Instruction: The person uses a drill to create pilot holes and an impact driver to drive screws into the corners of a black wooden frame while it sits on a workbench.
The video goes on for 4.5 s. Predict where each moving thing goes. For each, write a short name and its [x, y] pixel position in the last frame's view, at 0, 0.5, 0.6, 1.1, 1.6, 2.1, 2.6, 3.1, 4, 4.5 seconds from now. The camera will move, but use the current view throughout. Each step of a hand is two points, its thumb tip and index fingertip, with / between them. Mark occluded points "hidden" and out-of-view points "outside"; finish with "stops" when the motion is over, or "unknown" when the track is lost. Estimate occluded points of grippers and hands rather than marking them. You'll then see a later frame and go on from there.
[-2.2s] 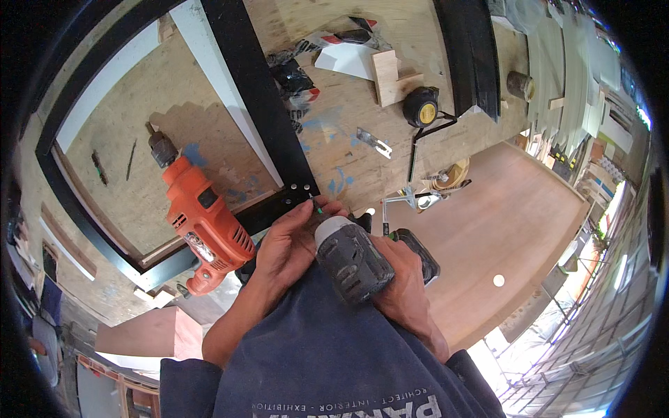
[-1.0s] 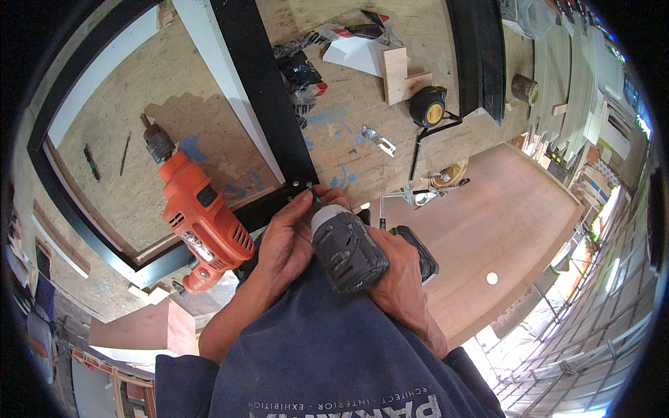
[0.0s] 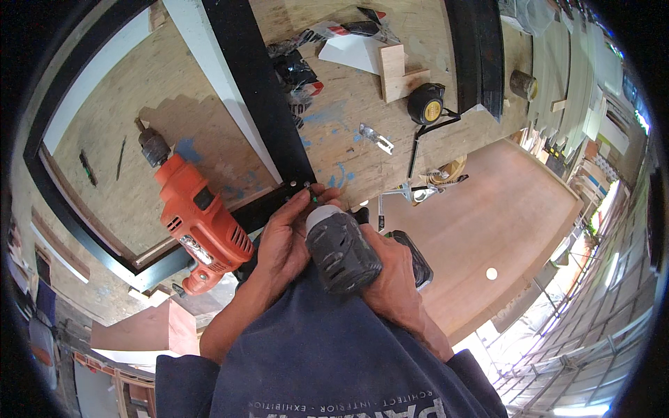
grey cordless impact driver: [348, 251] [346, 253] [346, 254] [348, 251] [348, 249] [350, 246] [397, 273] [379, 272] [381, 270] [382, 281]
left hand: [301, 192]/[321, 189] [300, 194]/[320, 189] [300, 194]/[320, 189] [300, 196]/[323, 187] [306, 203]/[328, 185] [305, 203]/[326, 185] [330, 242]/[325, 214] [269, 202]/[285, 165] [329, 143]/[333, 137] [327, 229]/[331, 224]
right hand: [343, 260]/[353, 235] [340, 265]/[354, 236] [339, 264]/[354, 236] [338, 261]/[352, 233] [338, 262]/[356, 228] [341, 262]/[354, 227] [382, 290]/[391, 262] [369, 286]/[379, 266] [371, 282]/[380, 266] [373, 296]/[379, 273]

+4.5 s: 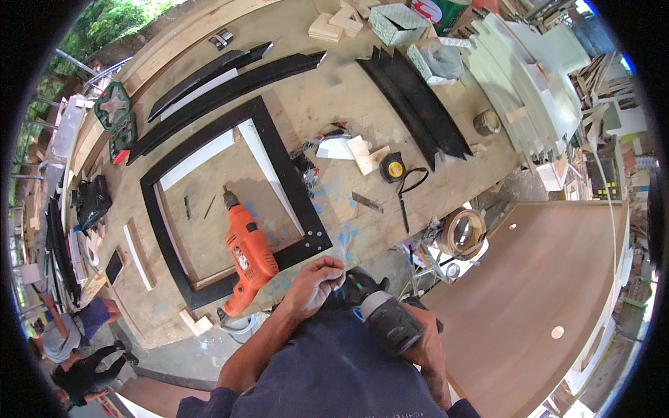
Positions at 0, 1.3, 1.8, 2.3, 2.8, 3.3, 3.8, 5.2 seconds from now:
grey cordless impact driver: [391, 320] [328, 257] [329, 254] [329, 252] [333, 253] [338, 251] [333, 248] [329, 252]
left hand: [337, 270]/[341, 267] [315, 245]/[327, 244] [315, 245]/[327, 244] [316, 246]/[329, 243] [317, 247]/[330, 243] [317, 246]/[330, 242] [319, 248]/[331, 243] [324, 250]/[340, 245]
right hand: [384, 336]/[387, 312] [346, 289]/[350, 265] [346, 287]/[351, 264] [347, 283]/[352, 262] [351, 282]/[352, 260] [359, 281]/[356, 256] stops

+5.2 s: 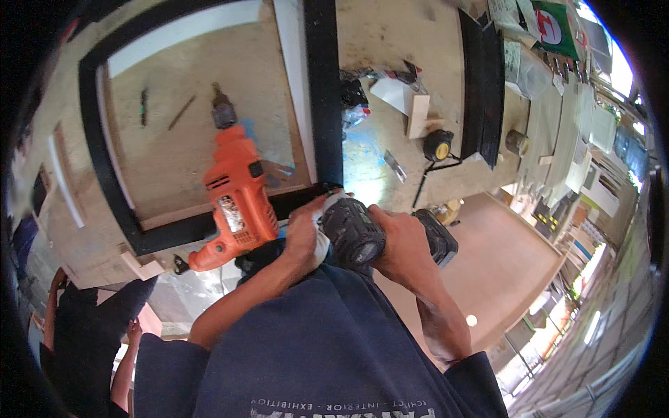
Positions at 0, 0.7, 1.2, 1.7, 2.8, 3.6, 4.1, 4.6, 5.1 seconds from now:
grey cordless impact driver: [361, 232] [418, 267] [442, 237] [414, 229] [420, 234] stops
left hand: [323, 197]/[340, 193] [332, 198]/[343, 195] [197, 265]/[212, 266] [148, 251]/[117, 239] [163, 238]/[145, 216] [161, 257]/[151, 239] [159, 245]/[145, 224] [163, 242]/[145, 212] [165, 232]/[156, 201]
right hand: [365, 249]/[369, 223] [387, 246]/[399, 231] [395, 203]/[403, 196] [375, 209]/[376, 198] [347, 171]/[365, 171] [362, 196]/[381, 190] [354, 211]/[371, 200] [231, 218]/[252, 202] [229, 210]/[244, 191]

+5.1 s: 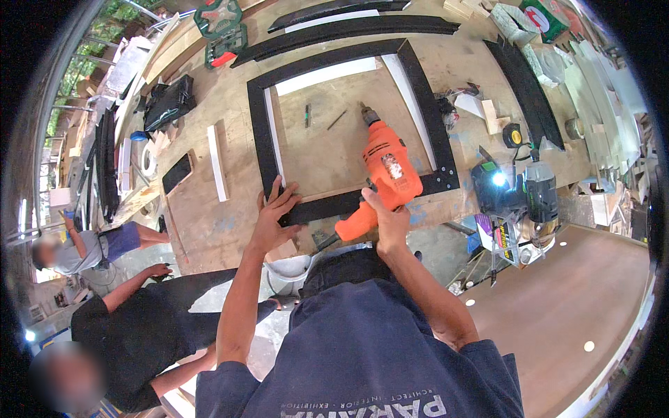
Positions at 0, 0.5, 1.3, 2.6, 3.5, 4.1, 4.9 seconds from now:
orange corded drill: [389, 169] [424, 170] [313, 265] [275, 231] [261, 224] stops
left hand: [301, 231]/[300, 199] [305, 228]/[295, 188] [309, 239]/[329, 243] [296, 234]/[314, 234] [301, 244]/[295, 215] [284, 244]/[290, 225] [284, 244]/[291, 224]
right hand: [369, 192]/[379, 185] [415, 220]/[417, 192] [359, 336]/[383, 295] [282, 307]/[333, 242] [265, 299]/[302, 229] [269, 296]/[306, 232] [270, 294]/[311, 237]

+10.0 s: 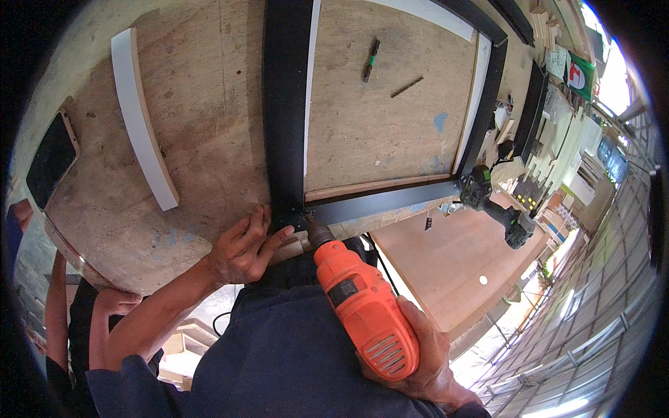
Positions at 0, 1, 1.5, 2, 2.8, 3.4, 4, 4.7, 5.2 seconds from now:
orange corded drill: [365, 307] [363, 307] [362, 307] [361, 309] [360, 319] [351, 315] [344, 317] stops
right hand: [365, 355]/[402, 300] [365, 360]/[403, 295] [365, 363]/[402, 296] [364, 363]/[399, 296] [357, 368]/[397, 314] [353, 365]/[386, 307] [351, 374]/[377, 309] stops

